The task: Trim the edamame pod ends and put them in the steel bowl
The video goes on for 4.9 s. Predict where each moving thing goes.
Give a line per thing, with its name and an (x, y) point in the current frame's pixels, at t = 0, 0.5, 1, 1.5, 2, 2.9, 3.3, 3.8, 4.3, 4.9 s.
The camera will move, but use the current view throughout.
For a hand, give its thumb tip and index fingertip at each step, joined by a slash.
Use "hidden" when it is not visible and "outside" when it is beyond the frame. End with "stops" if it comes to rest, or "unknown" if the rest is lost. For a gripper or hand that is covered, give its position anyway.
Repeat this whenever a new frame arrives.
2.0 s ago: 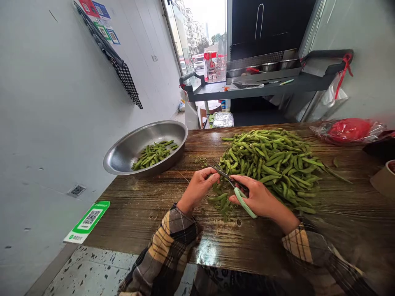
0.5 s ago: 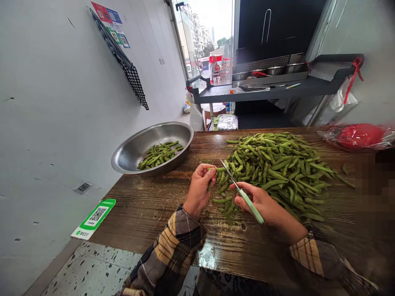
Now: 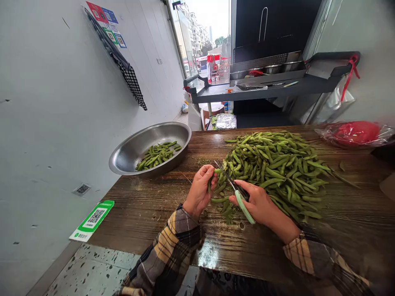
scissors with mint green handle: (235, 189) (236, 190) (247, 177) (243, 185) (240, 190) (237, 189) (238, 189) (243, 183) stops
green edamame pod: (217, 172) (209, 179) hidden hidden hidden hidden hidden hidden hidden hidden
green edamame pod: hidden hidden (223, 180) (213, 168) (220, 175) (218, 177) (219, 177) hidden hidden hidden
green edamame pod: hidden hidden hidden hidden hidden hidden hidden hidden (221, 189) (224, 181)
left hand: (217, 169)/(213, 171) (210, 169)/(209, 173) (227, 183)/(225, 182) (213, 168)/(212, 170) (222, 174)/(221, 176) (220, 172)/(217, 173) (222, 174)/(219, 175) (216, 171)/(214, 175) (220, 186)/(221, 187) (223, 177)/(222, 177)
right hand: (230, 197)/(231, 183) (232, 196)/(230, 185) (240, 183)/(237, 174) (236, 194)/(234, 179) (233, 197)/(233, 184) (233, 199)/(233, 181) (233, 197)/(232, 182) (237, 188)/(237, 177) stops

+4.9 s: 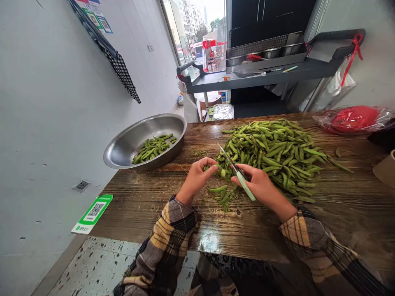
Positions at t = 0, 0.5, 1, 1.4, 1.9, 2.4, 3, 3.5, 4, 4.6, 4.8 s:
scissors with mint green handle: (238, 173) (241, 167) (235, 176) (234, 178) (233, 179) (235, 175) (234, 177) (232, 177) (239, 167) (244, 163) (244, 164)
green edamame pod: (220, 171) (228, 176) (211, 165) (214, 170) (213, 169) (210, 164) (212, 166) (211, 166) (199, 153) (172, 139) hidden
left hand: (218, 167)/(218, 168) (233, 177)/(236, 176) (215, 163)/(216, 165) (222, 170)/(222, 175) (221, 170)/(221, 171) (215, 164)/(210, 165) (217, 167)/(213, 166) (215, 165)/(212, 165) (203, 152)/(199, 155) (174, 149)/(173, 148) (209, 184)/(210, 186)
right hand: (231, 179)/(231, 168) (231, 177)/(231, 167) (233, 188)/(231, 169) (232, 189)/(229, 169) (232, 188)/(230, 174) (232, 184)/(230, 172) (229, 186)/(229, 170) (228, 184)/(229, 172) (234, 173)/(233, 166) (239, 169)/(236, 160) (238, 169)/(236, 160)

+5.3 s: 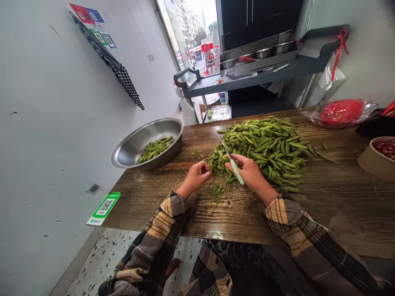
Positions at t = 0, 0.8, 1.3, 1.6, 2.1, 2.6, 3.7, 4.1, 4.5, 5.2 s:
scissors with mint green handle: (231, 160) (228, 170) (224, 172) (224, 173) (225, 175) (228, 171) (228, 169) (228, 168) stops
green edamame pod: (211, 168) (208, 163) (208, 168) (208, 168) (207, 165) (193, 155) (199, 163) hidden hidden hidden
green edamame pod: hidden hidden hidden hidden hidden hidden hidden (207, 165) (207, 156) (210, 152)
left hand: (212, 173)/(209, 173) (210, 162)/(209, 163) (213, 165)/(215, 169) (214, 167)/(217, 170) (213, 168)/(213, 173) (198, 157)/(199, 156) (197, 156)/(198, 159) (208, 169)/(207, 168) (202, 159)/(202, 163) (206, 159)/(208, 164)
right hand: (226, 165)/(226, 158) (223, 176)/(224, 162) (222, 183)/(220, 165) (221, 185)/(219, 166) (223, 182)/(222, 171) (223, 177)/(224, 164) (223, 173)/(225, 162) stops

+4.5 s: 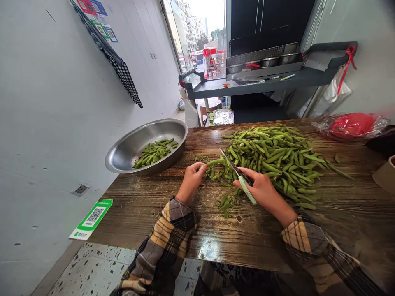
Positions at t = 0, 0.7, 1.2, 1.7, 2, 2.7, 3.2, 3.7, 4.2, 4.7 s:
scissors with mint green handle: (239, 177) (241, 175) (235, 184) (235, 184) (234, 184) (237, 181) (239, 179) (236, 181) (240, 178) (238, 178)
green edamame pod: (214, 163) (220, 160) (213, 172) (213, 174) (213, 174) (207, 162) (215, 165) (210, 164) (201, 168) hidden
left hand: (208, 165)/(208, 171) (215, 167)/(216, 172) (220, 172)/(221, 173) (222, 174)/(221, 179) (222, 174)/(220, 179) (204, 163)/(200, 163) (212, 166)/(210, 165) (205, 164)/(203, 163) (207, 171)/(206, 172) (207, 168)/(205, 170)
right hand: (235, 182)/(235, 170) (234, 183)/(235, 169) (231, 192)/(230, 176) (230, 193)/(230, 176) (231, 192)/(230, 178) (232, 189)/(233, 174) (232, 186)/(231, 175) (230, 187)/(229, 179) (233, 183)/(233, 174) (233, 184)/(232, 174)

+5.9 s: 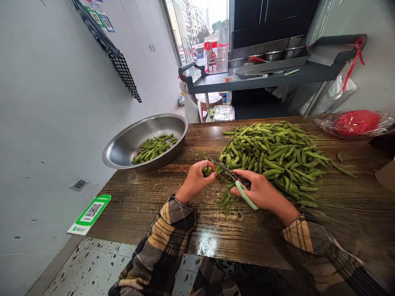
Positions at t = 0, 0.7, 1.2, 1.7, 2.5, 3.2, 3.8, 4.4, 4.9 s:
scissors with mint green handle: (236, 181) (234, 182) (236, 179) (234, 179) (237, 176) (235, 175) (240, 174) stops
green edamame pod: (215, 169) (213, 170) (206, 162) (215, 168) hidden hidden hidden hidden hidden
green edamame pod: hidden hidden hidden hidden hidden (210, 166) (210, 153) (220, 159) (220, 164)
left hand: (216, 174)/(213, 174) (220, 172)/(218, 175) (210, 163)/(206, 162) (220, 168)/(215, 169) (209, 167)/(210, 168) (208, 175)/(210, 175) (207, 161)/(204, 162) (218, 166)/(215, 168) (216, 165)/(217, 165)
right hand: (232, 190)/(231, 173) (232, 190)/(229, 177) (232, 187)/(232, 172) (231, 188)/(231, 171) (233, 182)/(233, 169) stops

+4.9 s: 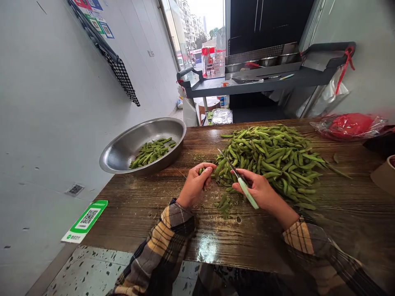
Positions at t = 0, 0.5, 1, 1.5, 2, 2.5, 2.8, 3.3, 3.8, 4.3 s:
scissors with mint green handle: (239, 178) (233, 185) (237, 182) (238, 181) (239, 177) (244, 170) (243, 169) (240, 170) (238, 175) (233, 179)
green edamame pod: (218, 168) (214, 174) (208, 162) (214, 167) (208, 168) (151, 121) hidden hidden hidden hidden
green edamame pod: hidden hidden hidden hidden hidden hidden hidden (210, 158) (213, 164) (216, 174)
left hand: (214, 168)/(216, 168) (221, 177)/(217, 180) (204, 164)/(201, 164) (211, 167)/(209, 168) (204, 166)/(202, 165) (161, 122)/(155, 116) (201, 153)/(203, 149) (210, 161)/(212, 160) (216, 167)/(217, 167) (223, 175)/(225, 177)
right hand: (232, 185)/(231, 172) (230, 193)/(228, 180) (231, 189)/(231, 175) (231, 188)/(229, 177) (232, 183)/(230, 174) (237, 175)/(234, 168) (237, 175)/(234, 167) (235, 176)/(234, 166) (234, 185)/(233, 167) (232, 191)/(230, 171)

